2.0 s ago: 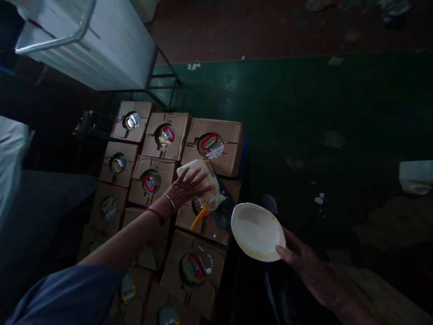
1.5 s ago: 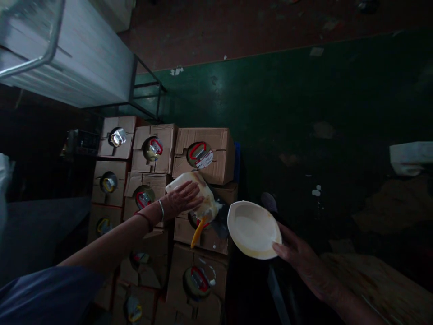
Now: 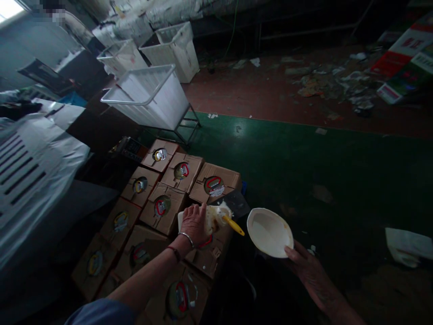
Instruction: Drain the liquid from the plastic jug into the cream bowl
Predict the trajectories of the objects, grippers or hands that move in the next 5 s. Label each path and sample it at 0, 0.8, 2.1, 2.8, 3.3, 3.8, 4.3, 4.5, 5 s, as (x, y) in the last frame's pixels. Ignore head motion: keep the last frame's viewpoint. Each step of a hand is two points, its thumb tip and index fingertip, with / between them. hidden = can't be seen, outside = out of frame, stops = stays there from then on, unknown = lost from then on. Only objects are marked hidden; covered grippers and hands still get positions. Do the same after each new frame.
stained plastic jug with yellow handle: (205, 219) (234, 216) (236, 199) (240, 203) (232, 195) (242, 195) (250, 194) (252, 194) (263, 192)
cream paper bowl: (270, 233) (298, 206) (301, 188) (304, 191) (301, 172) (317, 182) (320, 184) (324, 185) (351, 187)
left hand: (208, 234)/(205, 205) (242, 235)/(238, 195) (248, 219)/(241, 178) (243, 224)/(240, 179) (243, 216)/(237, 176) (248, 213)/(246, 175) (252, 211)/(256, 173) (257, 211)/(259, 174) (263, 211)/(271, 172)
right hand: (287, 244)/(280, 232) (325, 209)/(323, 194) (314, 190)/(321, 182) (321, 185)/(322, 177) (339, 177)/(323, 173) (350, 182)/(345, 170) (336, 188)/(350, 168) (339, 191)/(355, 170) (363, 196)/(382, 167)

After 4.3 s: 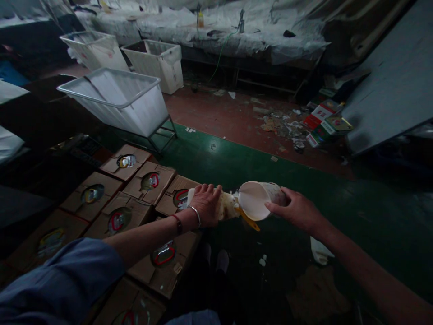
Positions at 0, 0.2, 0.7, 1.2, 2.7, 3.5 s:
stained plastic jug with yellow handle: (214, 206) (216, 205) (224, 204) (242, 204) (313, 217) (344, 235)
cream paper bowl: (260, 200) (261, 200) (274, 201) (296, 207) outside outside
left hand: (215, 220)/(221, 189) (218, 219)/(223, 189) (223, 220)/(232, 189) (240, 218)/(250, 189) (322, 238)/(322, 206) (345, 252)/(353, 223)
right hand: (266, 202)/(276, 190) (267, 204)/(278, 191) (277, 207)/(288, 190) (299, 216)/(316, 200) outside outside

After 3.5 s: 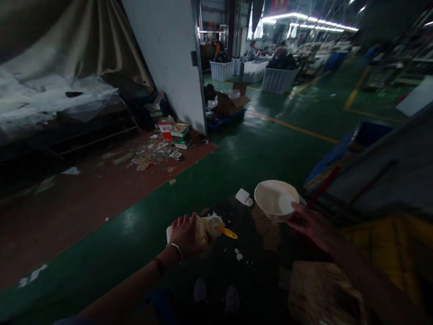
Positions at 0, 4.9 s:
stained plastic jug with yellow handle: (196, 233) (247, 163)
cream paper bowl: (277, 200) (273, 168)
left hand: (203, 245)/(196, 215) (247, 168)/(250, 160)
right hand: (293, 205)/(289, 208) (277, 165)/(285, 172)

